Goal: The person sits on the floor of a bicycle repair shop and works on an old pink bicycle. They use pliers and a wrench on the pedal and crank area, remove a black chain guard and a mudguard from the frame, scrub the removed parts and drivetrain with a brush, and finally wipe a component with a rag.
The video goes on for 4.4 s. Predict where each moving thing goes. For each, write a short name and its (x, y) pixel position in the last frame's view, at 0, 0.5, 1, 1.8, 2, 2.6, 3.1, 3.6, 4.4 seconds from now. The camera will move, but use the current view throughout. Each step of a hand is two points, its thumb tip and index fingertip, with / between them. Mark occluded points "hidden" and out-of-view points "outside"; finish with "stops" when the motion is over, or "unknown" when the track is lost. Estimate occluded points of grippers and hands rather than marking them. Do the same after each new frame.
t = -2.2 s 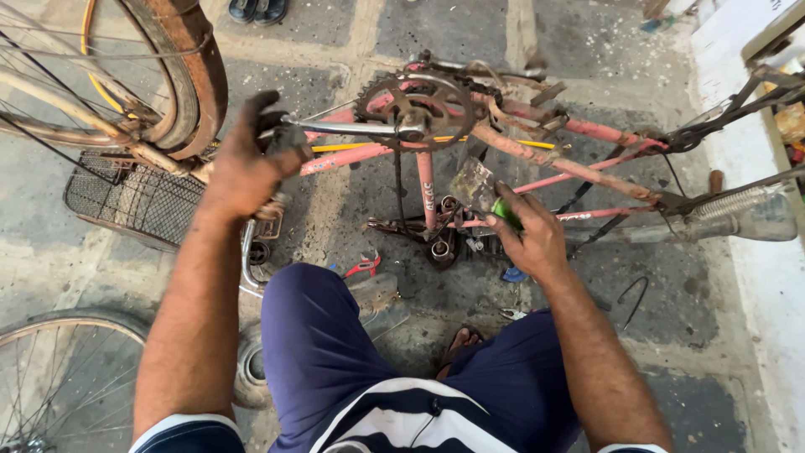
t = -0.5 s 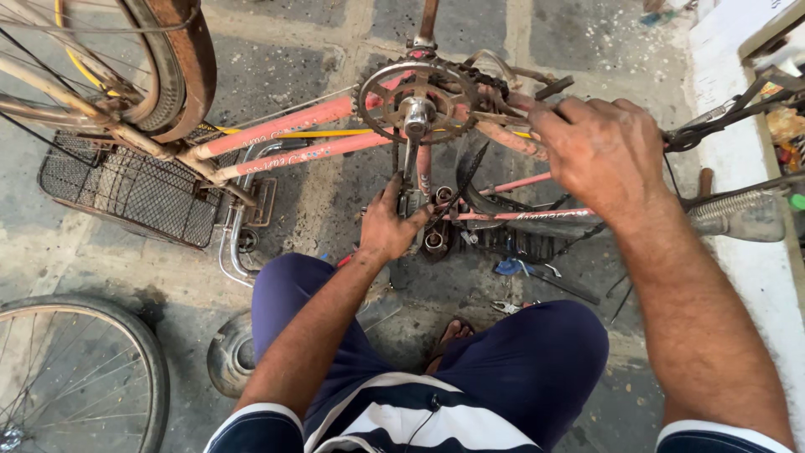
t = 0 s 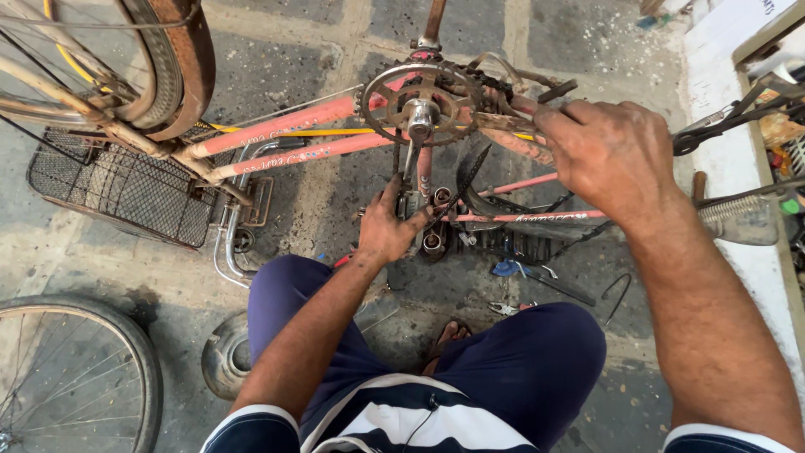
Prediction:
green-handled metal scraper: (518, 126) (486, 137) (503, 142) (518, 139) (503, 145) (469, 154) (478, 155) (471, 160) (456, 167)
right hand: (548, 131)/(542, 120) (512, 152)/(501, 133) (524, 155)/(522, 135) (532, 155)/(537, 135) (527, 162)/(533, 142) (484, 174)/(488, 157) (492, 174)/(500, 157) (480, 179)/(487, 165) (461, 185)/(466, 174)

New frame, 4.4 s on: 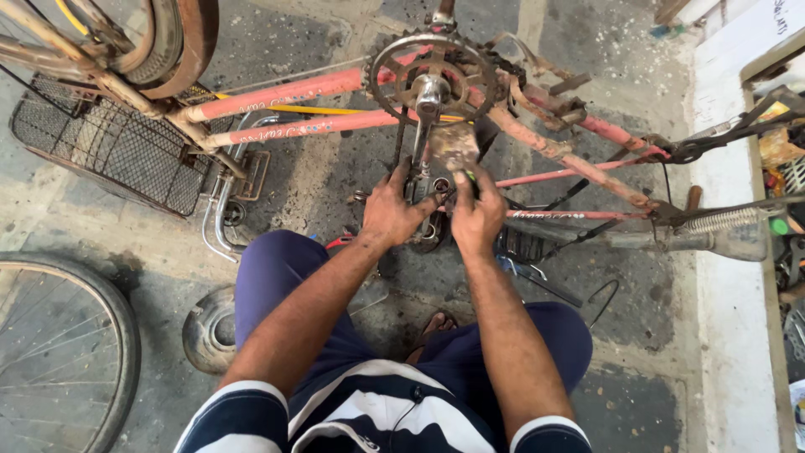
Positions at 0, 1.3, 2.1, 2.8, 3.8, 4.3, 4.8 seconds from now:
green-handled metal scraper: (460, 155) (455, 155) (441, 141) (444, 143) (499, 197) (513, 118) (494, 111)
bicycle pedal and crank: (420, 191) (429, 193) (427, 192) (429, 191) (478, 32) (406, 30) (377, 32)
left hand: (436, 201)/(400, 158) (445, 203)/(407, 161) (438, 203)/(405, 160) (443, 203)/(411, 163) (466, 96)/outside (383, 86)/outside (367, 80)/outside
right hand: (464, 174)/(470, 163) (457, 174)/(463, 164) (450, 158)/(458, 146) (453, 157)/(462, 145) (498, 209)/(498, 203) (521, 152)/(528, 112) (512, 142)/(510, 99)

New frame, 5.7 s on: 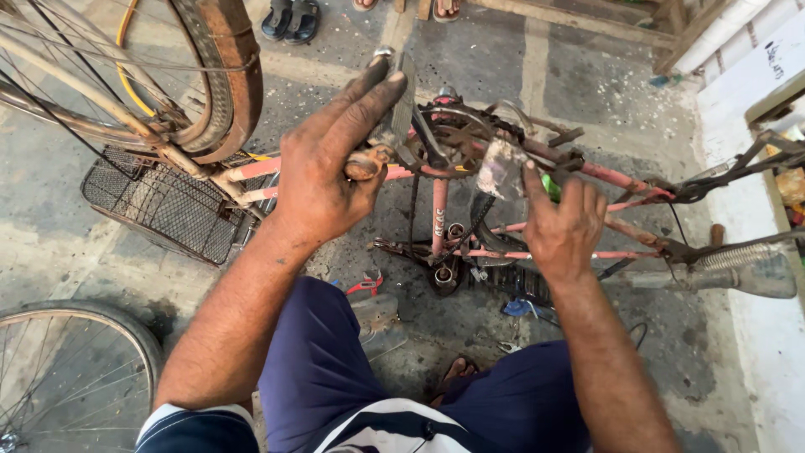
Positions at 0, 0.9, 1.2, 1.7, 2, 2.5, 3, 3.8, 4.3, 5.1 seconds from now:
green-handled metal scraper: (513, 174) (482, 142) (517, 115) (523, 181) (512, 157) (498, 190) (489, 177) (491, 181) (487, 148) (490, 158)
bicycle pedal and crank: (387, 113) (403, 110) (452, 109) (415, 108) (406, 113) (350, 122) (352, 124) (364, 123) (404, 112) (393, 114)
left hand: (377, 152)/(395, 78) (393, 152)/(414, 73) (445, 158)/(472, 72) (415, 137)/(433, 68) (397, 145)/(413, 77) (344, 154)/(351, 94) (345, 154)/(350, 100) (358, 160)/(369, 92) (389, 160)/(413, 79) (379, 156)/(396, 92)
right hand: (533, 195)/(523, 163) (516, 160)/(494, 129) (510, 143)/(500, 111) (538, 206)/(543, 187) (521, 180)/(528, 166) (507, 204)/(511, 194) (489, 193)/(482, 191) (491, 187)/(488, 179) (497, 178)/(502, 167) (495, 184)/(499, 172)

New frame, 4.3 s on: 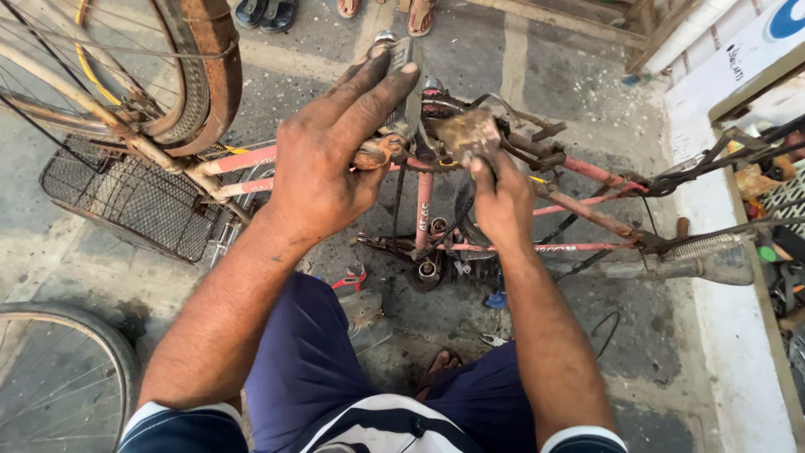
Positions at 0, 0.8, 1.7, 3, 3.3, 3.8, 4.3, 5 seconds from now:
green-handled metal scraper: (472, 141) (474, 151) (455, 184) (454, 184) (442, 194) (466, 165) (455, 180) (464, 164)
bicycle pedal and crank: (394, 101) (383, 102) (335, 116) (307, 194) (332, 219) (355, 230) (363, 231) (364, 231)
left hand: (378, 149)/(404, 66) (367, 145)/(387, 79) (323, 154)/(328, 96) (305, 232)/(304, 182) (329, 254)/(341, 207) (348, 265)/(360, 218) (359, 264)/(368, 220) (358, 266)/(368, 221)
right hand: (481, 171)/(486, 160) (479, 176)/(482, 165) (450, 195)/(444, 193) (449, 196)/(441, 193) (448, 193)/(443, 187) (456, 187)/(451, 181) (450, 193)/(444, 189) (458, 188)/(451, 184)

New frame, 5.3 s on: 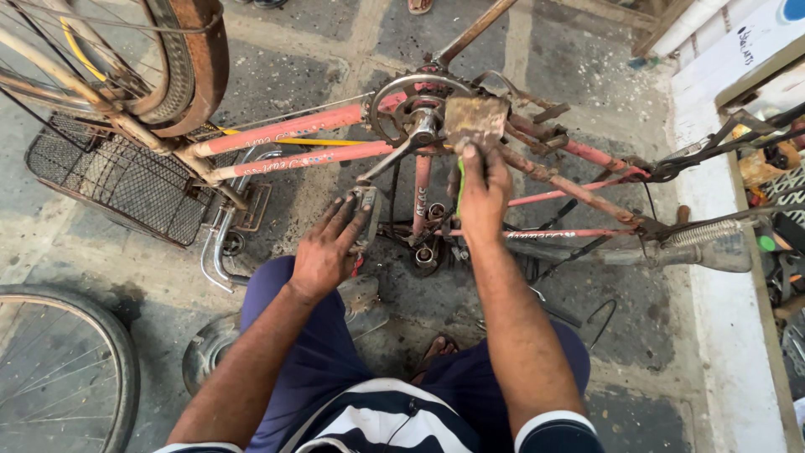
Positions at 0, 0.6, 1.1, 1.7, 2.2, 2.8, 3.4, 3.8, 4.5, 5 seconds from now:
green-handled metal scraper: (473, 133) (475, 172) (442, 167) (425, 166) (422, 164) (466, 169) (447, 185) (414, 177) (444, 182) (465, 185)
right hand: (463, 163)/(456, 159) (481, 187)/(491, 178) (443, 176)/(455, 166) (430, 176)/(442, 168) (429, 177)/(442, 170) (466, 185)/(476, 176) (457, 199)/(469, 195) (429, 191)/(436, 180) (449, 194)/(459, 184) (469, 196)/(478, 188)

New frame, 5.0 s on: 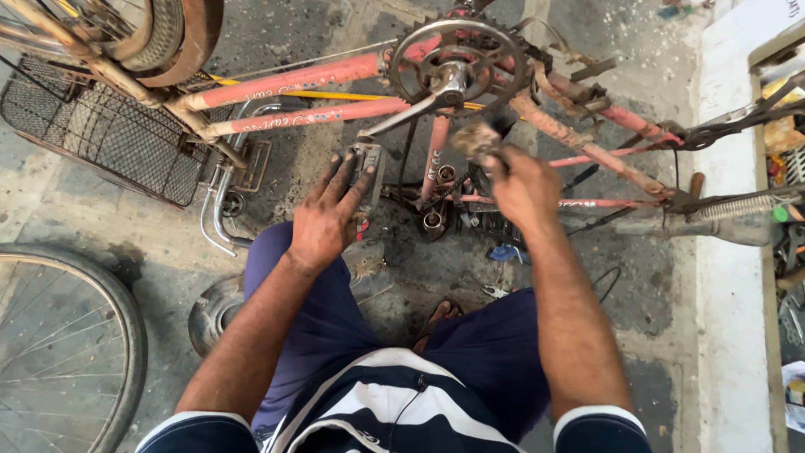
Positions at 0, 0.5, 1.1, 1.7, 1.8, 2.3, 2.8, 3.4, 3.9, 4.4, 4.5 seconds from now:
green-handled metal scraper: (483, 147) (451, 142) (426, 116) (453, 132) (448, 129) (522, 116) (492, 120) (493, 150) (506, 132) (478, 143) (481, 138)
bicycle pedal and crank: (364, 175) (373, 179) (398, 188) (388, 181) (387, 182) (385, 183) (383, 180) (386, 182) (371, 177) (330, 150) (332, 154)
left hand: (361, 220)/(370, 168) (366, 215)/(380, 170) (379, 220)/(402, 181) (380, 215)/(395, 173) (379, 216)/(393, 173) (375, 215)/(393, 173) (374, 217)/(388, 172) (378, 222)/(390, 174) (365, 215)/(375, 167) (320, 195)/(332, 143) (323, 199)/(336, 146)
right hand: (487, 160)/(497, 152) (460, 157)/(468, 149) (441, 136)/(449, 125) (453, 142)/(461, 134) (453, 145)/(463, 137) (512, 140)/(519, 134) (493, 144)/(501, 137) (487, 154)/(483, 151) (495, 156)/(507, 154) (468, 156)/(477, 149) (470, 160)/(475, 156)

